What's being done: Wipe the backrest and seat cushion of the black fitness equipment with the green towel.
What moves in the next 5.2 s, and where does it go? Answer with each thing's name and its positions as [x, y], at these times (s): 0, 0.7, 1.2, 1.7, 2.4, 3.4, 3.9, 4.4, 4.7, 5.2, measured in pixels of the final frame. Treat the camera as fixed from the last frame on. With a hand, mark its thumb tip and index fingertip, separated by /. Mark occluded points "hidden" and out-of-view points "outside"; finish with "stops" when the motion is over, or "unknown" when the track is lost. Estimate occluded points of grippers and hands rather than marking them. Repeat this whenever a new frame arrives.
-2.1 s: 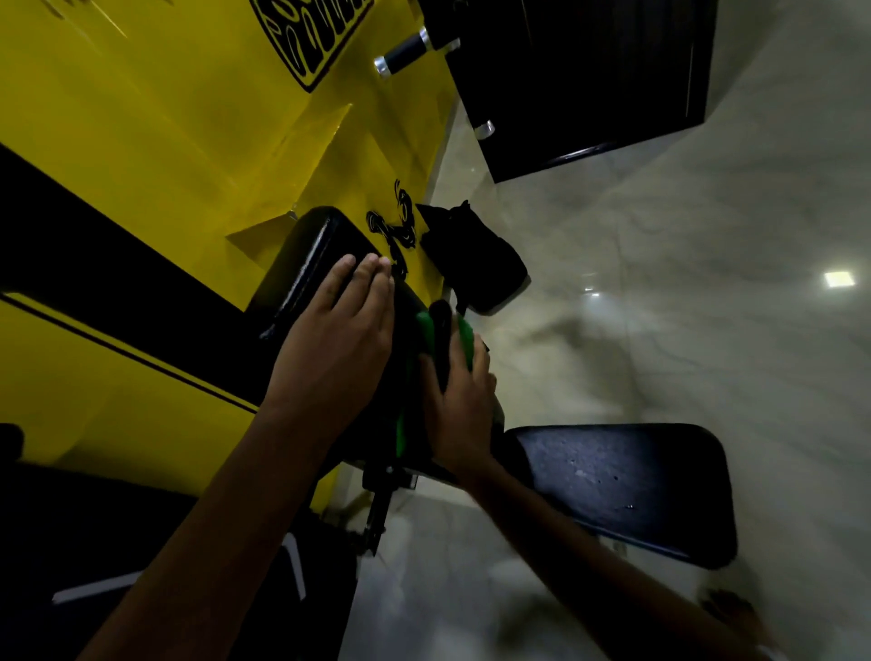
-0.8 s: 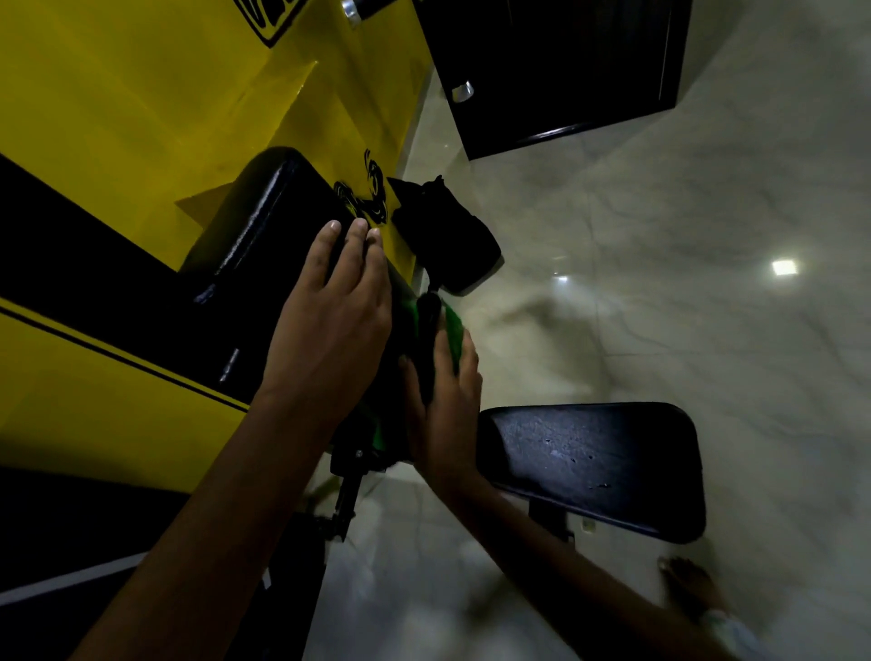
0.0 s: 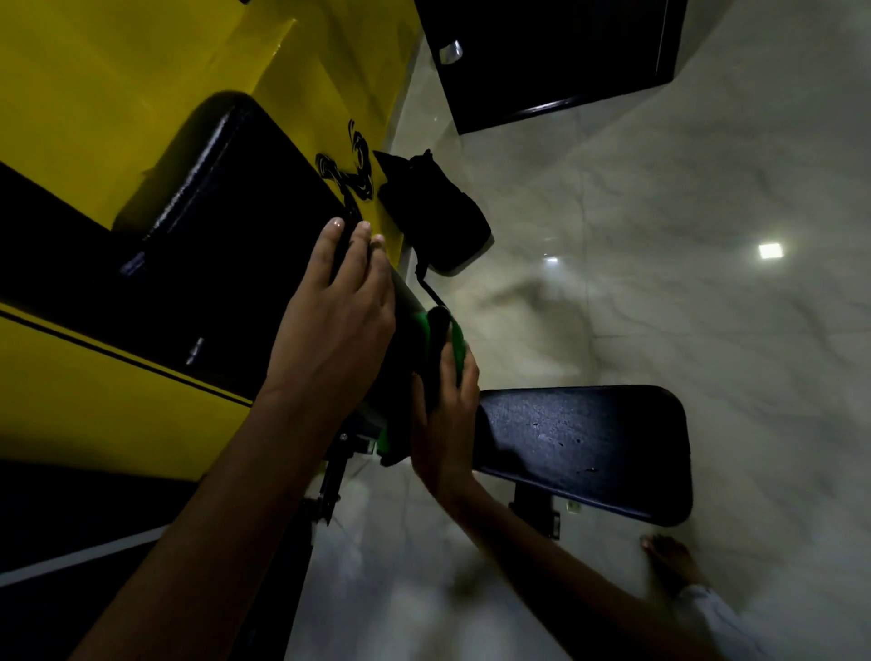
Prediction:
green and black towel: [429, 354] [446, 356] [469, 359] [464, 387] [460, 401] [486, 397] [486, 400] [481, 404] [482, 409] [468, 436]
left hand: [391, 307]/[392, 235] [416, 343]/[422, 277] [427, 358]/[435, 298] [439, 367]/[449, 311] [452, 383]/[460, 330] [522, 444]/[480, 434] [528, 449]/[485, 443] [530, 449]/[493, 448] [558, 453]/[524, 455] [582, 459]/[546, 459]
right hand: [417, 360]/[452, 328] [432, 370]/[459, 341] [460, 363]/[476, 343] [450, 401]/[473, 371] [458, 413]/[479, 390] [511, 422]/[480, 402] [510, 418]/[480, 399] [503, 412]/[472, 400] [505, 415]/[470, 413] [487, 434]/[454, 441]

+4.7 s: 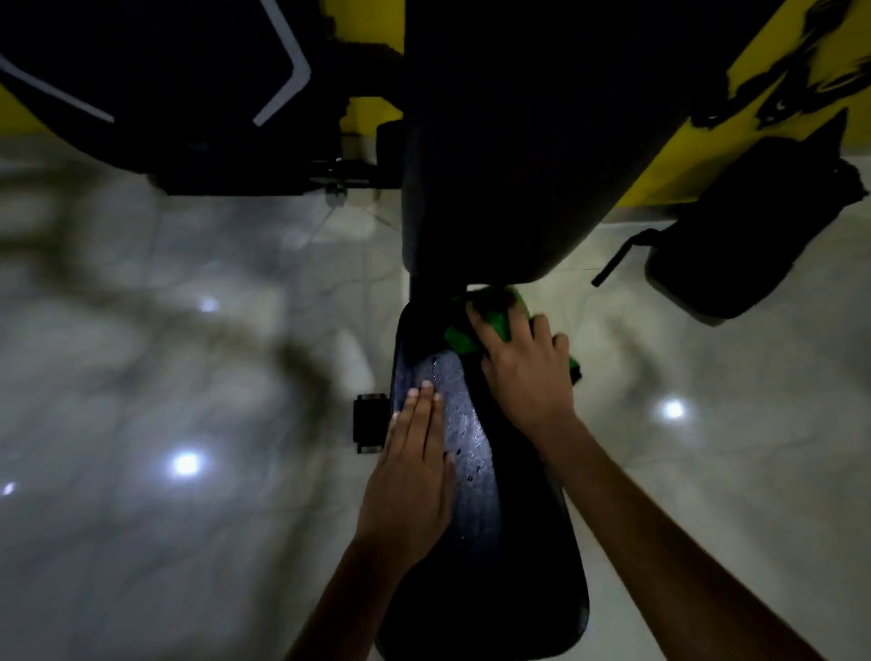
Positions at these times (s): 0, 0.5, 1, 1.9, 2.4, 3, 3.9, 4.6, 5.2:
green and black towel: [490, 327] [446, 312] [420, 317] [449, 424] [489, 404] [529, 428] [489, 495] [569, 539] [562, 465]
left hand: [448, 452]/[434, 400] [446, 492]/[436, 435] [443, 506]/[434, 451] [418, 338]/[463, 309] [455, 357]/[494, 336] [461, 361]/[498, 342] [463, 398]/[501, 376] [464, 404]/[502, 381] [470, 401]/[498, 362]
right hand: [488, 365]/[479, 308] [454, 341]/[434, 292] [435, 355]/[407, 308] [462, 462]/[424, 415] [472, 450]/[484, 385] [498, 461]/[531, 409] [473, 524]/[491, 475] [539, 567]/[581, 525] [538, 502]/[566, 450]

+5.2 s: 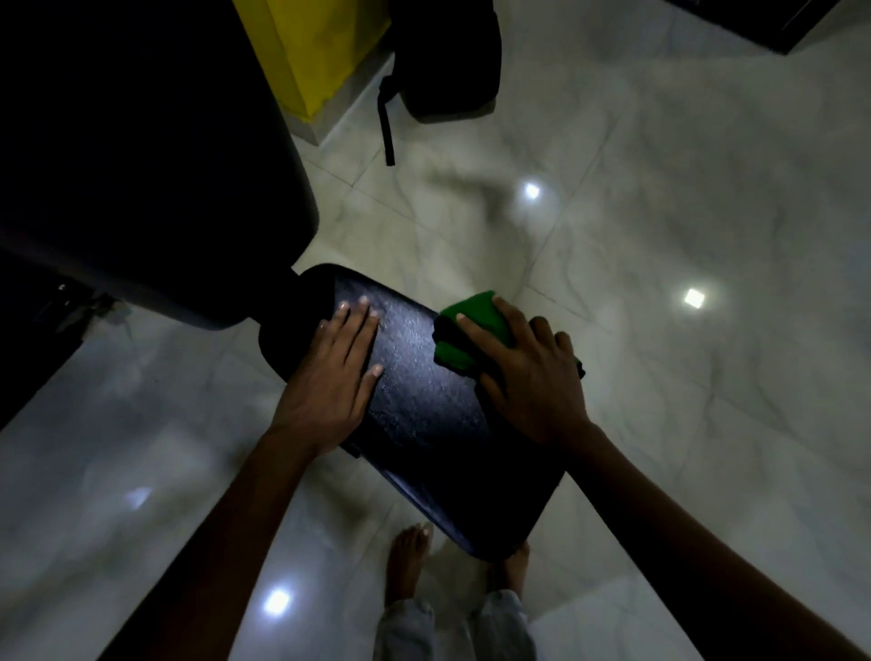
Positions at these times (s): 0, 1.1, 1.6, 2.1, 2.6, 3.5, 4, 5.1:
green and black towel: [474, 333] [369, 273] [426, 297] [469, 318] [566, 372] [584, 424] [577, 463] [495, 563]
left hand: [376, 362]/[366, 313] [382, 331]/[348, 295] [383, 332]/[354, 297] [416, 369]/[420, 325] [482, 393]/[494, 353] [531, 429]/[555, 393] [520, 432]/[563, 410] [506, 460]/[558, 450]
right hand: [482, 372]/[466, 320] [374, 273]/[354, 251] [419, 295]/[399, 269] [485, 324]/[465, 307] [566, 370]/[556, 347] [586, 433]/[606, 408] [584, 460]/[603, 444] [508, 571]/[518, 571]

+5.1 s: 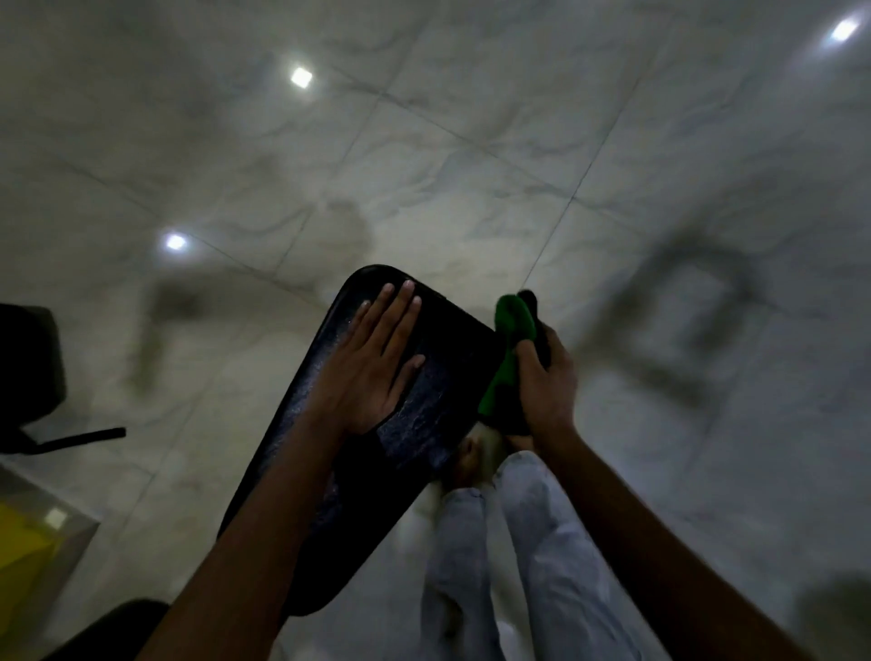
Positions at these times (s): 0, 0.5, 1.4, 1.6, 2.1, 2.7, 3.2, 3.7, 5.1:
green and black towel: [512, 357] [476, 438] [526, 355] [422, 303] [272, 416] [434, 524] [421, 515] [429, 500] [229, 537]
left hand: [419, 350]/[408, 296] [419, 349]/[410, 297] [395, 385]/[379, 350] [388, 403]/[360, 369] [419, 375]/[387, 382] [423, 357]/[391, 393] [406, 368]/[410, 420] [393, 380]/[410, 427] [371, 434]/[388, 472]
right hand: [516, 349]/[520, 331] [487, 427]/[497, 406] [509, 342]/[506, 299] [425, 325]/[377, 277] [308, 388]/[240, 436] [425, 514]/[458, 535] [444, 515]/[450, 526] [439, 506]/[449, 513] [226, 555]/[201, 567]

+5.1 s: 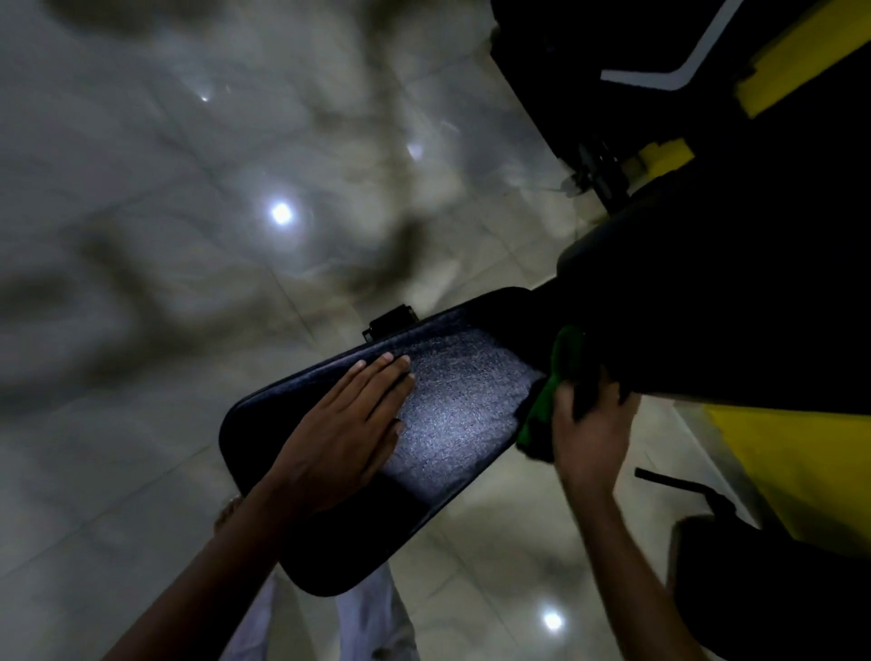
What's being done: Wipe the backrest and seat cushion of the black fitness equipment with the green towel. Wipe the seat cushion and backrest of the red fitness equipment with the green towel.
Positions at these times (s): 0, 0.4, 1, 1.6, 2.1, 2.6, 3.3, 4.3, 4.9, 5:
green and black towel: [558, 386] [512, 383] [287, 139] hidden hidden hidden hidden hidden hidden hidden
left hand: [400, 417]/[404, 371] [397, 418]/[404, 372] outside unknown
right hand: [562, 377]/[588, 371] [486, 414]/[520, 351] [266, 136]/[340, 20] unknown

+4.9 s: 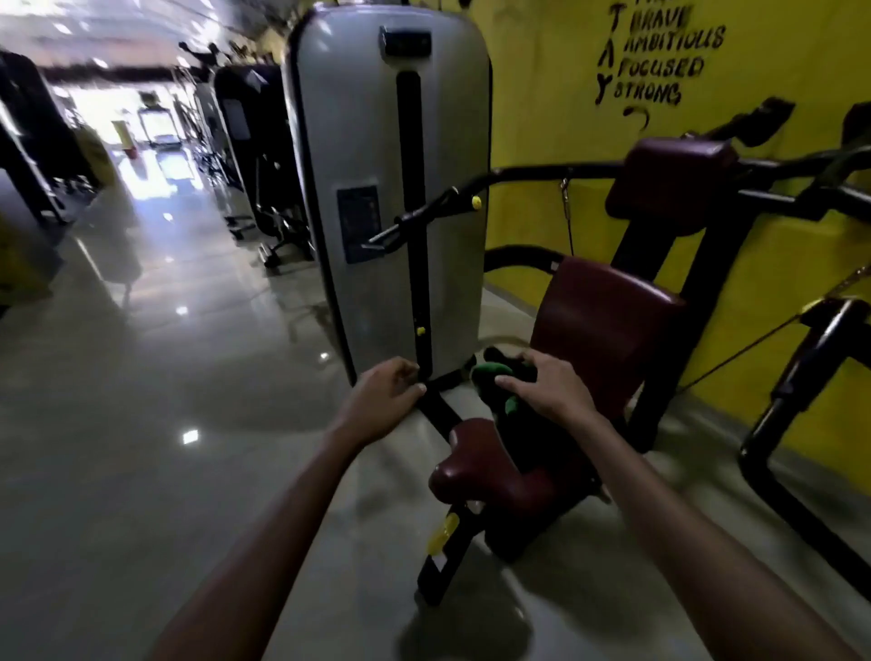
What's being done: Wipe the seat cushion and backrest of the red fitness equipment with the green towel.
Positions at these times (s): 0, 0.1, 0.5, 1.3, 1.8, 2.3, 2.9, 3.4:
green and black towel: [512, 402] [504, 391] [505, 396] [512, 455] [539, 463] [526, 461] [523, 442] [512, 428]
left hand: [421, 388]/[418, 371] [421, 373]/[418, 360] [447, 356]/[451, 350] [488, 440]/[497, 435] [490, 446]/[498, 444] [490, 446]/[499, 443] [485, 441]/[493, 436] [477, 432]/[480, 422]
right hand: [494, 377]/[509, 358] [490, 369]/[506, 355] [498, 372]/[514, 372] [495, 450]/[517, 454] [522, 469]/[545, 462] [509, 462]/[529, 458] [514, 449]/[528, 434] [499, 437]/[512, 423]

